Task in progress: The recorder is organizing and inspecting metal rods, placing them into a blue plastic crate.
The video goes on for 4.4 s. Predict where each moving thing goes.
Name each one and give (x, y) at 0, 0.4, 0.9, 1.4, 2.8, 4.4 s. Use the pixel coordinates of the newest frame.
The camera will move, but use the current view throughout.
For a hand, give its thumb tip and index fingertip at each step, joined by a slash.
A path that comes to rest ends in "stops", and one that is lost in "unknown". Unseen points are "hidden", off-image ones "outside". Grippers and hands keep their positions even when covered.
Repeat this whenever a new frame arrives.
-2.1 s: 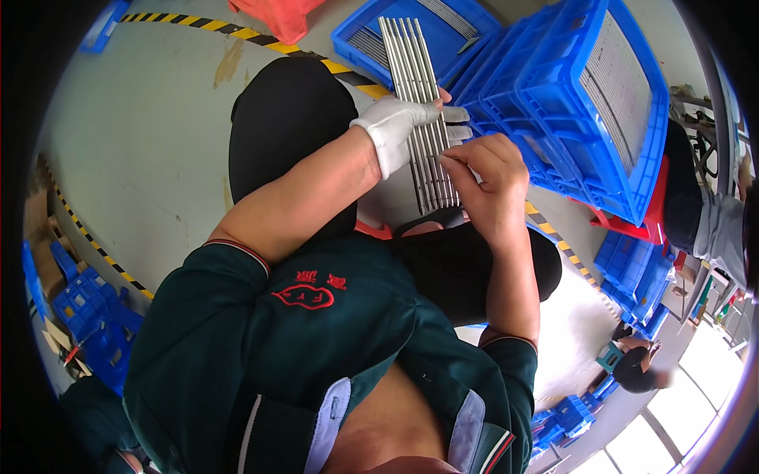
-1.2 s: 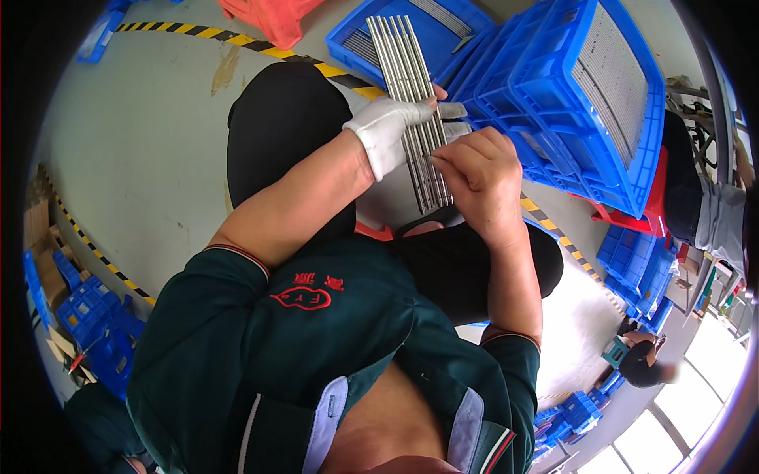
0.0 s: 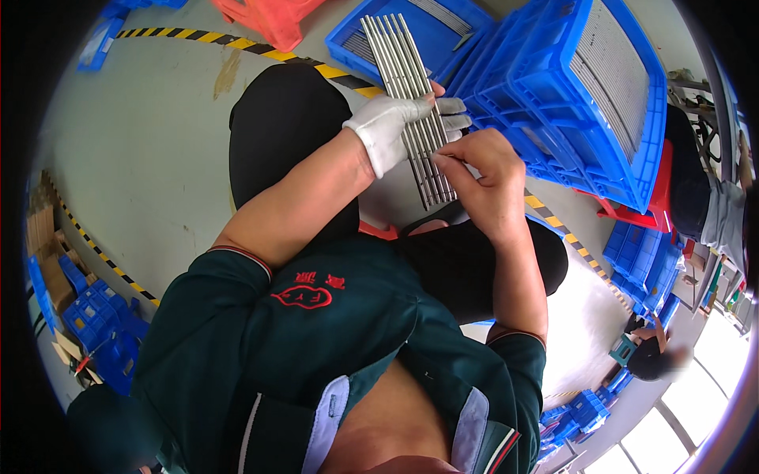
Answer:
bundle of metal rods: (413, 109) (416, 107) (397, 108) (697, 68) hidden hidden
thin metal pin: (432, 153) (417, 158) (460, 156) (483, 199) (512, 250) (491, 250)
left hand: (433, 95)/(444, 91) (435, 92)/(445, 90) (417, 74)/(413, 89) (681, 97)/(661, 70) (604, 120)/(615, 105) (582, 92)/(590, 82)
right hand: (445, 160)/(448, 154) (437, 160)/(439, 154) (473, 162)/(476, 159) (492, 205)/(499, 207) (515, 251)/(523, 249) (498, 254)/(504, 250)

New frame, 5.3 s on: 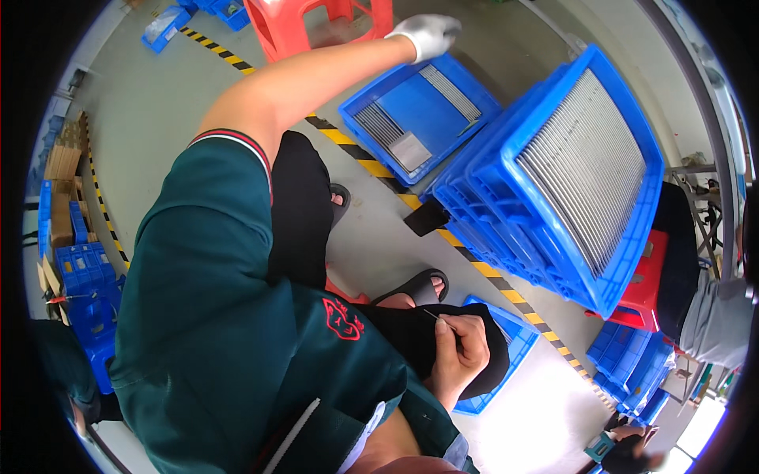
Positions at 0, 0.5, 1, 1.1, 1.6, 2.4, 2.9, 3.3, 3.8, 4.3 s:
bundle of metal rods: (381, 126) (381, 126) (386, 134) (385, 132) (384, 132) (402, 113) (388, 51) (303, 168) (325, 346) (336, 353)
thin metal pin: (431, 314) (419, 279) (420, 271) (420, 271) (419, 272) (416, 279) (413, 281) (442, 272) (423, 194) (413, 204)
left hand: (452, 37)/(459, 26) (394, 126)/(392, 126) (391, 134)/(391, 134) (389, 134)/(390, 134) (384, 134)/(387, 134) (386, 131)/(389, 134) (413, 59)/(432, 60) (394, 148)/(417, 132) (372, 310)/(395, 300) (384, 298)/(398, 301)
right hand: (440, 324)/(444, 322) (427, 289)/(431, 283) (429, 279)/(433, 272) (430, 280)/(434, 271) (427, 282)/(433, 274) (426, 289)/(433, 283) (420, 292)/(423, 291) (451, 279)/(453, 279) (445, 201)/(440, 198) (430, 208)/(425, 206)

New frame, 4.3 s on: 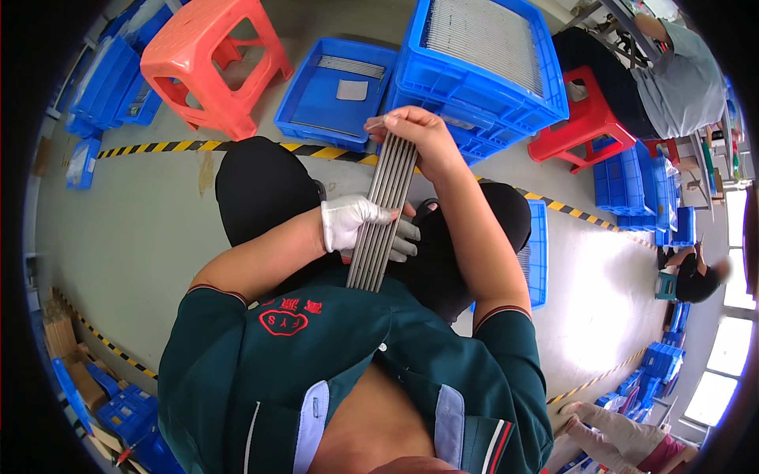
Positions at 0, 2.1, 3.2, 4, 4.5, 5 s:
bundle of metal rods: (383, 210) (399, 180) (401, 183) (403, 186) stops
thin metal pin: (375, 124) (412, 110) (408, 110) (405, 105) (396, 109) (395, 110)
left hand: (397, 212)/(410, 214) (416, 184)/(427, 183) (417, 186)/(431, 186) (411, 184)/(434, 187) (414, 188)/(435, 192) (415, 190)/(436, 192)
right hand: (389, 119)/(385, 121) (421, 109)/(419, 110) (416, 110)/(415, 108) (413, 106)/(412, 105) (405, 110)/(402, 109) (404, 110)/(401, 110)

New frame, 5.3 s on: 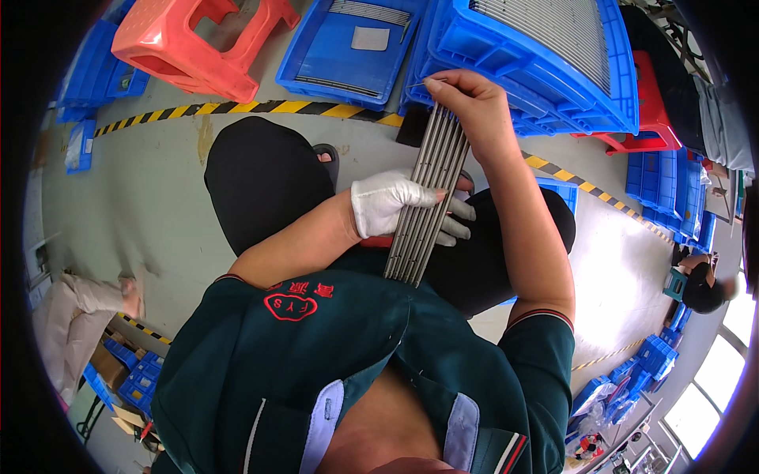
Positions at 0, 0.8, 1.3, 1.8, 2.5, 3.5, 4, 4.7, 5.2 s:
bundle of metal rods: (427, 192) (426, 182) (426, 183) (424, 178) (422, 178) (407, 149) stops
thin metal pin: (420, 82) (428, 79) (434, 77) (441, 77) (439, 80) (424, 117) (416, 128) stops
left hand: (443, 190)/(465, 189) (440, 182)/(462, 180) (439, 180)/(461, 178) (440, 177)/(460, 173) (439, 178)/(457, 173) (428, 153)/(432, 135) (429, 153)/(434, 142) stops
right hand: (430, 86)/(428, 82) (440, 82)/(435, 78) (444, 81)/(440, 77) (452, 79)/(450, 77) (449, 80)/(447, 78) (441, 122)/(443, 118) (433, 131)/(435, 128) (438, 125)/(440, 123) (430, 132)/(428, 128)

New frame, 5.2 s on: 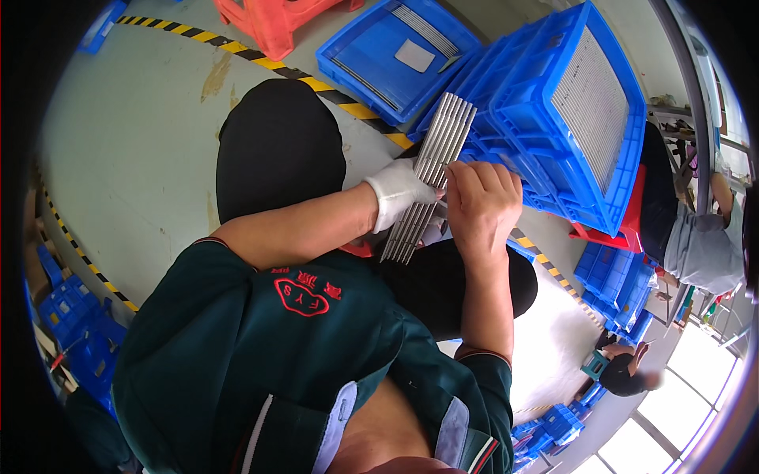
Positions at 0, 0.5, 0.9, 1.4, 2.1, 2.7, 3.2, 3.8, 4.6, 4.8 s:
thin metal pin: (444, 165) (445, 163) (445, 164) (448, 161) (435, 163) stops
right hand: (456, 174)/(458, 170) (458, 170)/(464, 170) (458, 173)/(462, 171) (461, 171)/(466, 167) (449, 173)/(453, 167) stops

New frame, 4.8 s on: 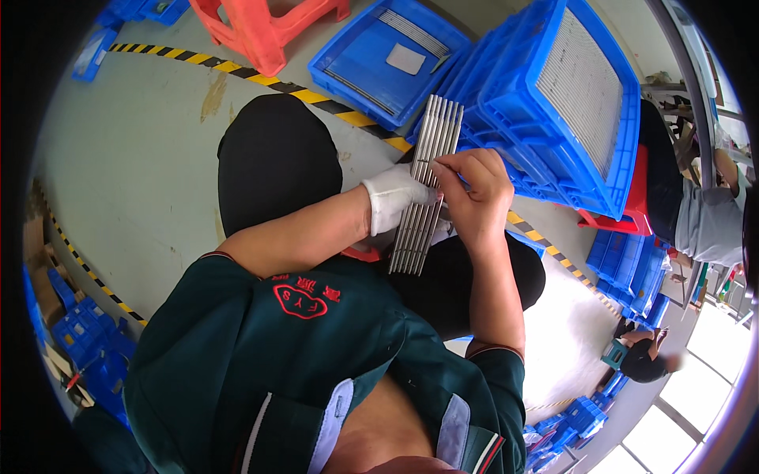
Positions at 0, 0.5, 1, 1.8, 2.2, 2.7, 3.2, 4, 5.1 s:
bundle of metal rods: (426, 184) (425, 183) (423, 182) (409, 153) stops
thin metal pin: (426, 161) (424, 162) (426, 159) (430, 164) (425, 164) (425, 163) (414, 164) stops
left hand: (444, 195)/(453, 182) (441, 197)/(452, 184) (443, 187)/(453, 179) (417, 129)/(435, 140) (425, 137)/(433, 141) (423, 139)/(430, 143) (423, 137)/(434, 143) stops
right hand: (441, 168)/(444, 164) (438, 169)/(442, 164) (438, 169)/(442, 162) (447, 170)/(449, 167) (437, 169)/(439, 165) (440, 168)/(443, 164) (428, 171)/(431, 169) (430, 174)/(430, 169) (425, 170)/(427, 164)

